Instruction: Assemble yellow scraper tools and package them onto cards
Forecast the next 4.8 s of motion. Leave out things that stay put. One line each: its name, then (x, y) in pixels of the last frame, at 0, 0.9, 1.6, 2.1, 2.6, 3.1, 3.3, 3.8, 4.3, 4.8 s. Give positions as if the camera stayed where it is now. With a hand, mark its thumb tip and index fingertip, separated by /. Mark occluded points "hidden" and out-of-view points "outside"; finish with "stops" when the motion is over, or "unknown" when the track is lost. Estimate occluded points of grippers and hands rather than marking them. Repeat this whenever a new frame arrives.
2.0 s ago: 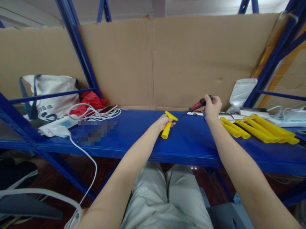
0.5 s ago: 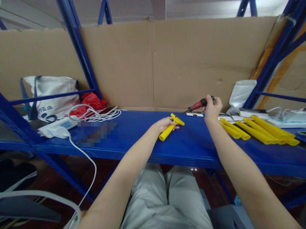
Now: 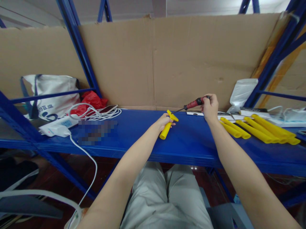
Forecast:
red and black screwdriver: (191, 105) (186, 105) (185, 104) (186, 104) (186, 106) (185, 104) (186, 106) (185, 104) (186, 106) (186, 107)
left hand: (173, 122)/(173, 114) (167, 118)/(164, 111) stops
right hand: (203, 96)/(204, 97) (198, 95)/(200, 103) (197, 95)/(200, 102) (199, 95)/(198, 100) (198, 95)/(198, 102) (198, 95)/(200, 102) (198, 95)/(198, 103) (197, 96)/(198, 102) (200, 94)/(197, 101) (197, 98)/(199, 103)

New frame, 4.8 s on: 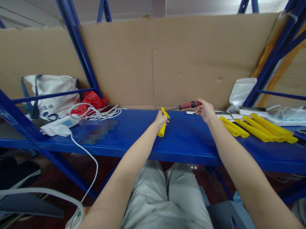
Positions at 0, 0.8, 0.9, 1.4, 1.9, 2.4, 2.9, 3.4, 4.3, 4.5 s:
red and black screwdriver: (186, 106) (186, 107) (186, 107) (186, 111) (190, 112) (191, 112) (186, 107) (187, 107) (198, 115) (198, 116)
left hand: (166, 119)/(165, 112) (166, 119)/(164, 112) (166, 119)/(164, 111) (166, 118)/(164, 111) (170, 119)/(169, 111) (170, 117)/(170, 108) (166, 116)/(164, 108) (167, 116)/(166, 107) (167, 121)/(168, 114) (169, 121)/(168, 115)
right hand: (197, 97)/(199, 102) (195, 97)/(199, 104) (195, 98)/(199, 106) (195, 104)/(195, 111) (200, 107)/(198, 113) (200, 109)/(199, 114) (195, 103)/(194, 107) (197, 101)/(198, 107) (205, 107)/(206, 110) unknown

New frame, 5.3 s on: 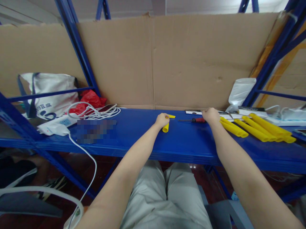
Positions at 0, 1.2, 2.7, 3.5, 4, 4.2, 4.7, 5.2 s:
yellow plastic scraper: (167, 123) (166, 123) (163, 122) (158, 114) (164, 112) (168, 113) (179, 116) (181, 120)
black and white packaging card: (194, 113) (186, 117) hidden (182, 110) (172, 109) (170, 109) (171, 109) (172, 107)
left hand: (168, 119)/(169, 117) (166, 118)/(169, 116) (167, 118)/(164, 120) (156, 110)/(157, 110) (160, 109)/(162, 109) unknown
right hand: (204, 112)/(205, 113) (188, 112)/(186, 110) unknown

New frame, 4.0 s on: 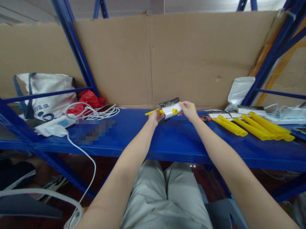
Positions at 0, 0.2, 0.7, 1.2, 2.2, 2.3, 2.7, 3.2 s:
yellow plastic scraper: (163, 112) (168, 113) (178, 116) (180, 120) (175, 122) (176, 122) (176, 119) (176, 118)
black and white packaging card: (171, 109) (169, 109) (170, 108) (171, 107) (166, 113) (166, 113) (165, 112) (167, 109)
right hand: (177, 101)/(178, 106) (177, 103)/(177, 107) (178, 104)/(177, 107) (180, 104)/(179, 106) (169, 119)/(169, 112) (170, 119)/(170, 110) (172, 120)/(170, 114) (174, 117)/(167, 114)

